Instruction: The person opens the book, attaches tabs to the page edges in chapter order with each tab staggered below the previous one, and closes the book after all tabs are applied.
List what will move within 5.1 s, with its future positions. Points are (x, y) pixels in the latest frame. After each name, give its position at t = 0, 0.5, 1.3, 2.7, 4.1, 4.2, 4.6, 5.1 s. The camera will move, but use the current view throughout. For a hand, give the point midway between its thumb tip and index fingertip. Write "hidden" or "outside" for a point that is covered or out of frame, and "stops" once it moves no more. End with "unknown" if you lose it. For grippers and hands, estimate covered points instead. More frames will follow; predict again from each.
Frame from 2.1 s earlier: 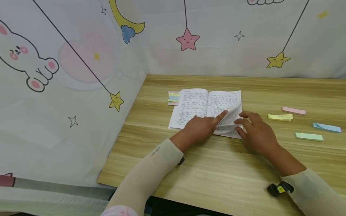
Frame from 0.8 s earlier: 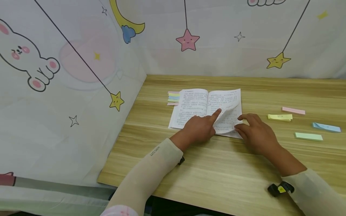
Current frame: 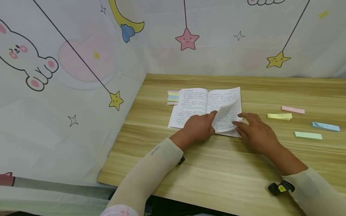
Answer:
left hand: (210, 120) (211, 124) (212, 123) (210, 122) (192, 105) (196, 110) (207, 128) (206, 129)
right hand: (231, 128) (232, 129) (232, 128) (232, 128) (232, 134) (231, 134) (232, 134) (263, 121)

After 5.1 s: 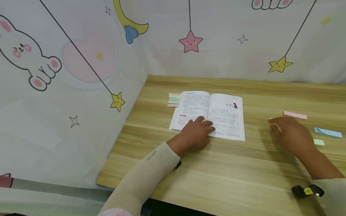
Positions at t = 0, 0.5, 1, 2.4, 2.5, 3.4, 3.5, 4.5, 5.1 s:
yellow sticky tab: (282, 120) (282, 120) (275, 121) (247, 115) (247, 115) (248, 114) (248, 116) (248, 100) (206, 104)
left hand: (208, 132) (207, 132) (207, 133) (208, 132) (208, 132) (208, 132) (209, 132) (209, 128) (195, 108)
right hand: (265, 125) (276, 118) (271, 120) (238, 114) (238, 114) (237, 116) (237, 117) (243, 133) (233, 136)

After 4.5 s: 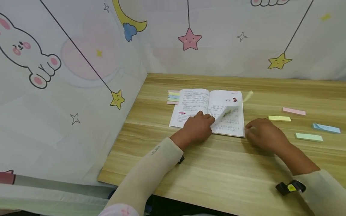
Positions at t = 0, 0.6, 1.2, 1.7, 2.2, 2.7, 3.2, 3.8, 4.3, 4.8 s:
yellow sticky tab: (247, 97) (205, 101) (172, 104) stops
left hand: (208, 125) (194, 106) (211, 128) (209, 119) (208, 120) (209, 125) (208, 126) (207, 121) (208, 122) (210, 125)
right hand: (242, 130) (232, 133) (234, 129) (236, 129) (235, 124) (237, 126) (233, 126) (234, 126) (236, 125) (233, 127)

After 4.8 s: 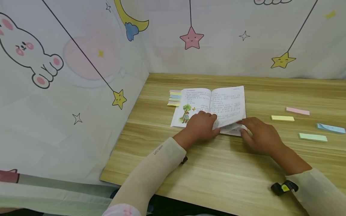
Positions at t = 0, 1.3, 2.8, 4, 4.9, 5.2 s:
blue sticky tab: (331, 127) (331, 127) (331, 127) (320, 126) (303, 114) (265, 113)
left hand: (212, 125) (208, 125) (194, 107) (208, 129) stops
right hand: (236, 127) (235, 131) (231, 132) (321, 122) (300, 114) (258, 111)

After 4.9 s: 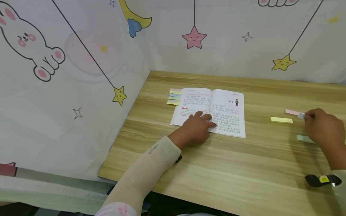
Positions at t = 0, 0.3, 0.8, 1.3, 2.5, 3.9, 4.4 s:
green-covered paperback book: (210, 112) (210, 112) (210, 112) (210, 112) (210, 112) (211, 109) (219, 108)
yellow sticky tab: (173, 103) (173, 103) (173, 103) (173, 103) (173, 103) (228, 92) (250, 101)
blue sticky tab: (303, 116) (265, 115) (250, 117) (250, 117) (245, 119) stops
right hand: (299, 116) (258, 113) (238, 115) (238, 116) (237, 126) (237, 128) (238, 129)

